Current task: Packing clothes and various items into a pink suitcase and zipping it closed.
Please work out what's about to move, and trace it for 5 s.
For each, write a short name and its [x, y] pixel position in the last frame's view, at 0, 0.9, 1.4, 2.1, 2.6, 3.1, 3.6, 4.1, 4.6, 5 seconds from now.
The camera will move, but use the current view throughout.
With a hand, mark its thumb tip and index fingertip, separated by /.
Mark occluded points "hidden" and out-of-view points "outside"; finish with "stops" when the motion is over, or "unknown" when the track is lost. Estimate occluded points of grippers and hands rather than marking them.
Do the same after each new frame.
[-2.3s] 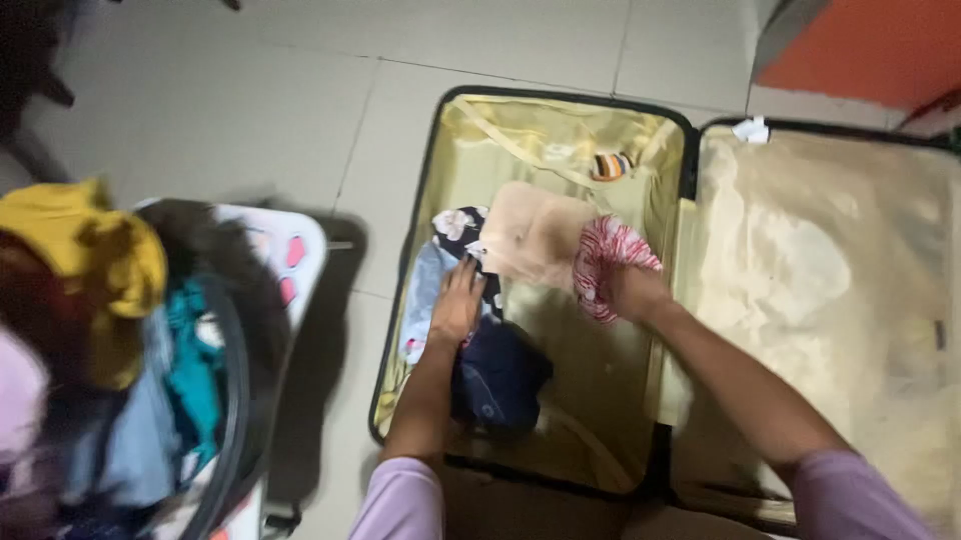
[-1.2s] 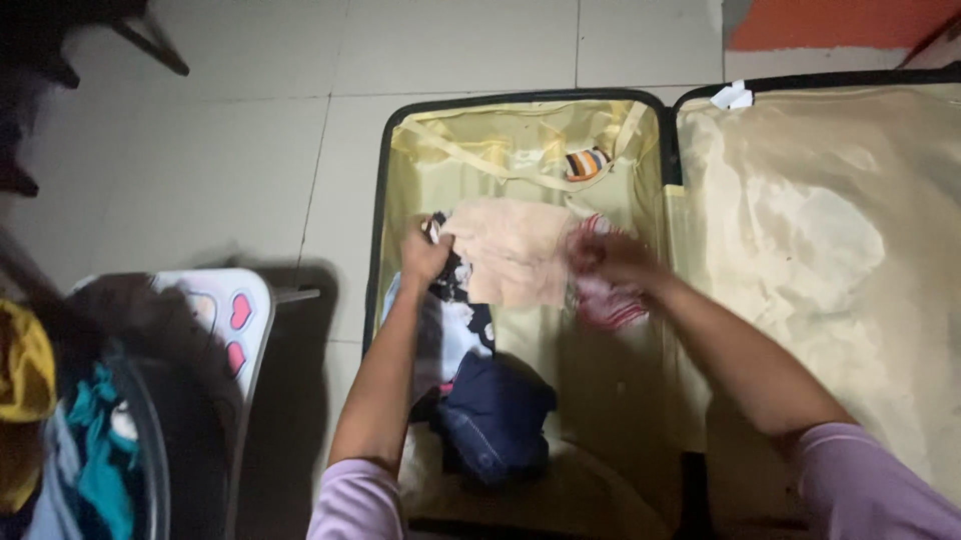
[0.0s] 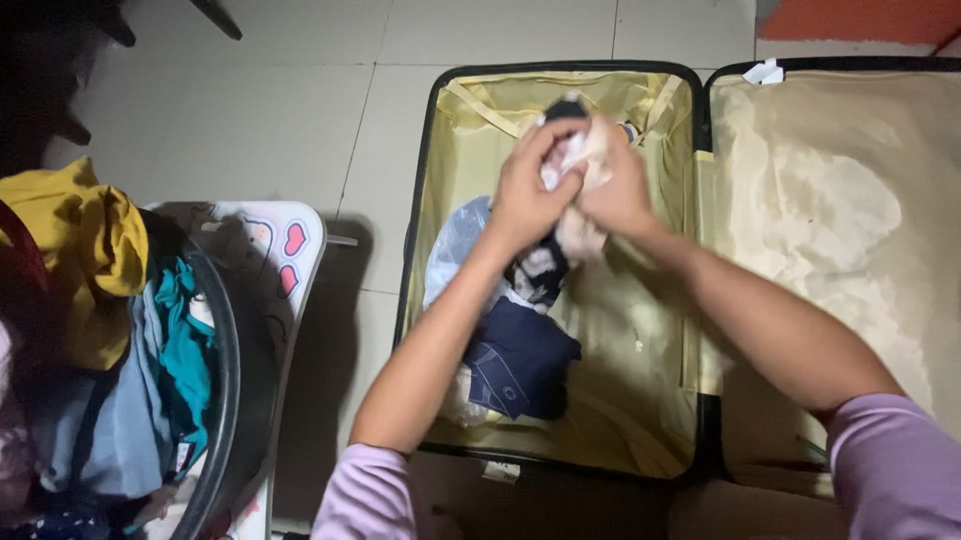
red and white striped garment: hidden [690, 188] [724, 187] hidden hidden [484, 219] [468, 234] [58, 523] outside outside
peach towel: [583, 210] [655, 178] [686, 172] [656, 192] [567, 204] [504, 257] [471, 327] outside outside outside
black floral garment: [550, 202] [595, 173] [618, 173] [590, 163] [507, 221] [542, 288] [538, 277] outside outside outside
navy folded garment: [521, 360] [524, 365] [525, 279] [551, 282] [542, 310] hidden hidden hidden outside outside
left hand: [578, 169]/[579, 126] [521, 361]/[538, 299] [523, 273]/[509, 228] [526, 260]/[536, 257] [502, 239]/[524, 225] [490, 306]/[495, 311] [437, 399]/[444, 382] outside/[244, 515] outside outside
right hand: [560, 174]/[579, 121] [639, 90]/[661, 64] [682, 91]/[701, 74] [623, 130]/[656, 88] [520, 241]/[517, 159] [520, 287]/[498, 268] [473, 294]/[444, 293] unknown

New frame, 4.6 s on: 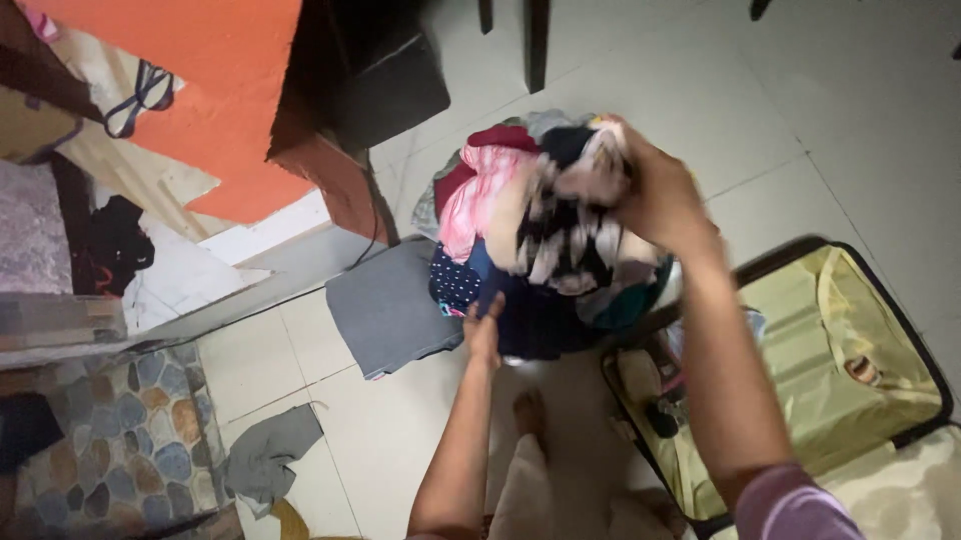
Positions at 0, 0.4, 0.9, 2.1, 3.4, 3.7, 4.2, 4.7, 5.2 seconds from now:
red and white striped garment: [480, 195] [482, 191] [550, 168] stops
peach towel: [514, 218] [534, 229] [572, 222] [630, 263] [567, 243] stops
black floral garment: [574, 210] [591, 225] [625, 192] [653, 311] [661, 312] [631, 324] [648, 302] [631, 302] [611, 299]
navy folded garment: [526, 315] [488, 312] [535, 231] [555, 233] [537, 232] stops
left hand: [498, 294]/[495, 291] [490, 306]/[483, 287] [533, 210]/[519, 175] [570, 232]/[514, 173] [606, 302]/[628, 272] [615, 300]/[627, 271] [613, 306]/[624, 275] [606, 303]/[621, 270] [640, 359]/[661, 340]
right hand: [598, 206]/[607, 134] [612, 184]/[613, 167] [580, 243]/[607, 213] [590, 281]/[627, 279] [632, 309]/[653, 295] [655, 319]/[672, 315] [605, 311]/[623, 288] [629, 318]/[627, 295] [757, 463]/[749, 448]

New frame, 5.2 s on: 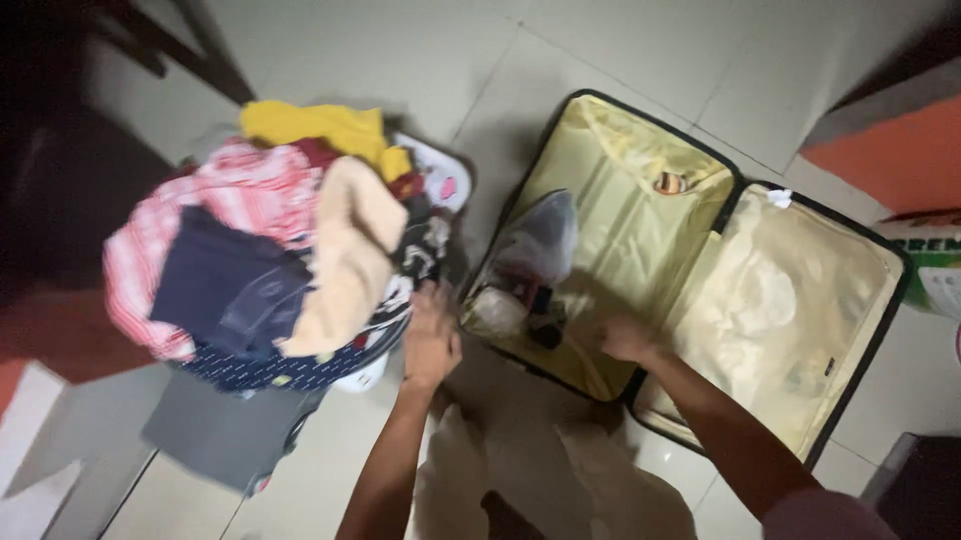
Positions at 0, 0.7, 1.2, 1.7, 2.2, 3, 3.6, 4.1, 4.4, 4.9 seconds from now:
translucent plastic bag with dark contents: [541, 240] [552, 264] [572, 263] [585, 272] [592, 289] [587, 293] [594, 279] [587, 274] [595, 284] [599, 278]
left hand: [437, 325]/[443, 296] [529, 275]/[553, 255] [554, 247]/[560, 238] [565, 259]/[573, 251] [562, 279]/[578, 272] [544, 307]/[560, 263] [546, 271]/[554, 244] [558, 302]/[571, 273] [589, 267]/[593, 247] [595, 240]/[604, 234]
right hand: [597, 340]/[589, 329] [591, 288]/[585, 274] [597, 291]/[598, 280] [598, 258]/[598, 259] [607, 287]/[601, 283] [611, 315]/[608, 283] [622, 289]/[629, 259] [606, 256]/[615, 247] [580, 282]/[578, 273] [579, 304]/[594, 255]

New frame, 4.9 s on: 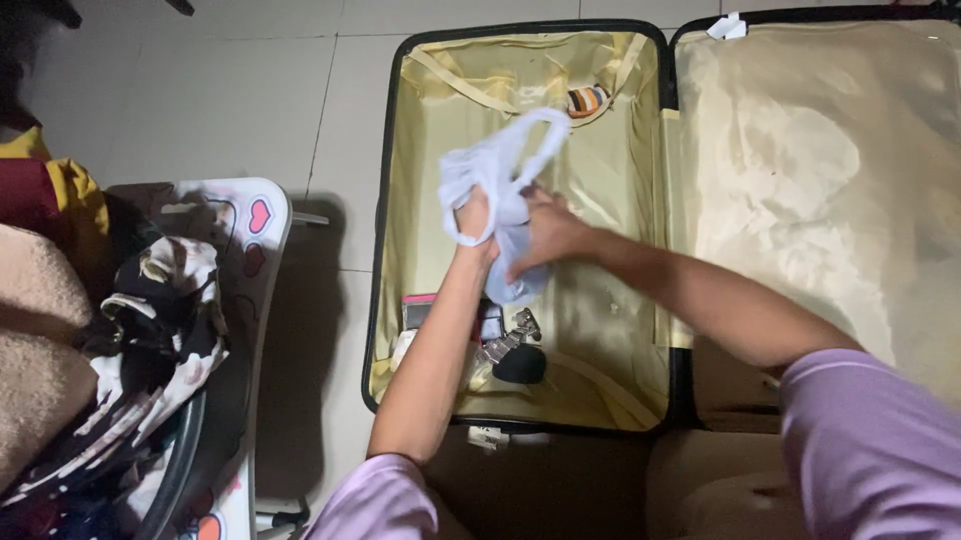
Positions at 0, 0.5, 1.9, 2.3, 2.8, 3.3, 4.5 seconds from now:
translucent plastic bag with dark contents: [508, 218] [505, 241] [544, 243] [520, 196] [407, 158] [539, 273] [487, 204]
left hand: [487, 176]/[498, 163] [481, 183]/[498, 170] [546, 246]/[538, 213] [471, 229]/[521, 237] [446, 191]/[428, 217] [520, 263]/[519, 273] [488, 218]/[516, 208]
right hand: [511, 281]/[490, 194] [495, 243]/[487, 204] [519, 176]/[516, 178] [467, 247]/[465, 227] [524, 164]/[513, 195] [493, 221]/[518, 233] [513, 234]/[518, 213]

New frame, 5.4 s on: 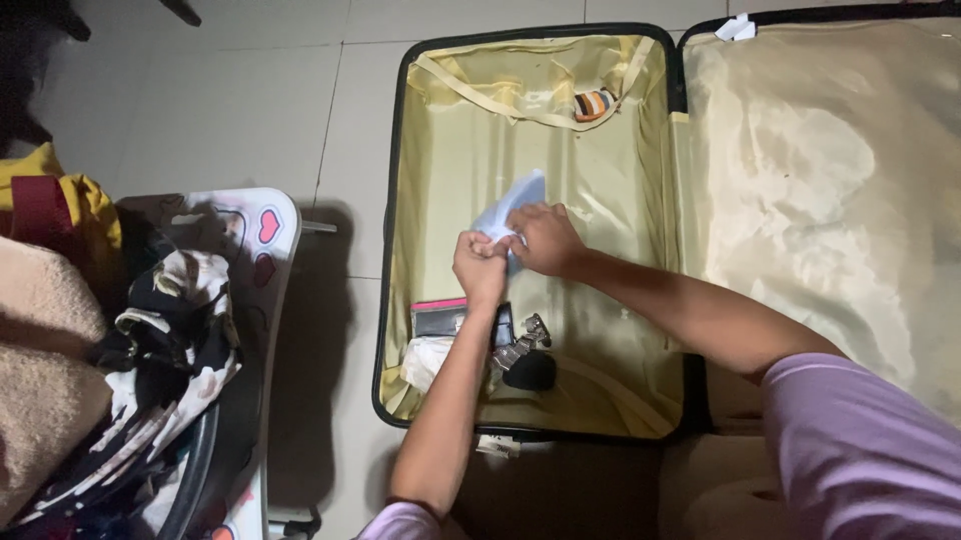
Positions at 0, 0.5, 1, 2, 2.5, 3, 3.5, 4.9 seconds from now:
translucent plastic bag with dark contents: [514, 213] [525, 244] [520, 260] [377, 281] [212, 279] outside outside outside
left hand: [506, 239]/[491, 242] [507, 235]/[495, 230] [513, 246]/[496, 240] [370, 395]/[379, 332] outside/[22, 538] outside outside [378, 335]/[367, 290]
right hand: [513, 243]/[513, 229] [511, 256]/[495, 223] [503, 251]/[502, 232] [391, 234]/[411, 245] [190, 237]/[183, 246] outside outside [401, 248]/[381, 226]

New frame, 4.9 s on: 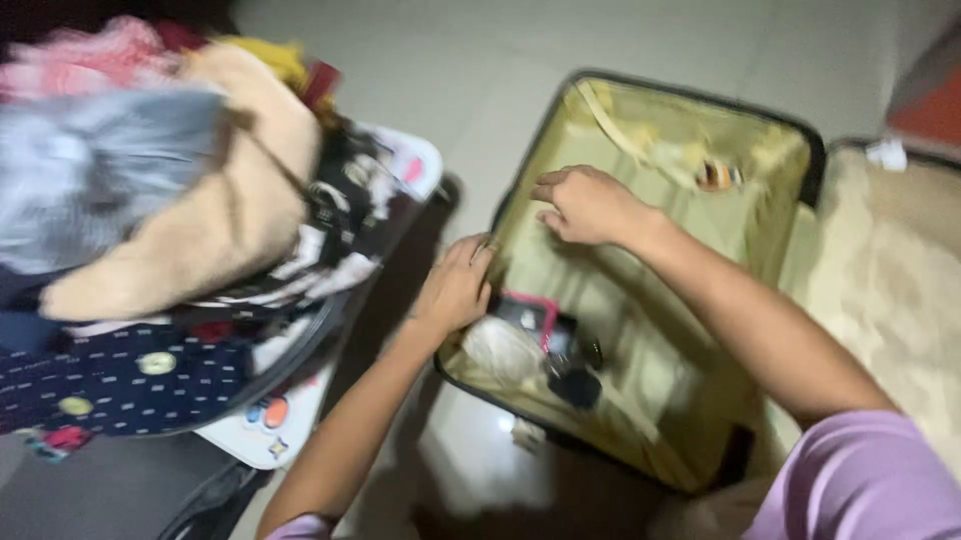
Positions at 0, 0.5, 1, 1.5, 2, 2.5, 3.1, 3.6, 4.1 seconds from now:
white wrapped packet: [500, 348] [500, 348] [515, 354] [522, 348] [525, 313] [503, 267] [513, 282] [512, 284] [512, 291]
left hand: [487, 285]/[497, 243] [514, 337]/[520, 313] [493, 348]/[509, 323] [502, 351]/[510, 324] [511, 321]/[513, 312] [482, 278]/[492, 266] [489, 287]/[498, 279] [491, 287]/[499, 279] [504, 300]/[508, 285]
right hand: [545, 217]/[533, 194] [617, 336]/[605, 332] [587, 362]/[576, 340] [597, 357]/[580, 341] [595, 345]/[595, 331] [587, 373]/[582, 358] [577, 386]/[578, 361] [563, 390]/[575, 337] [565, 371]/[571, 349]

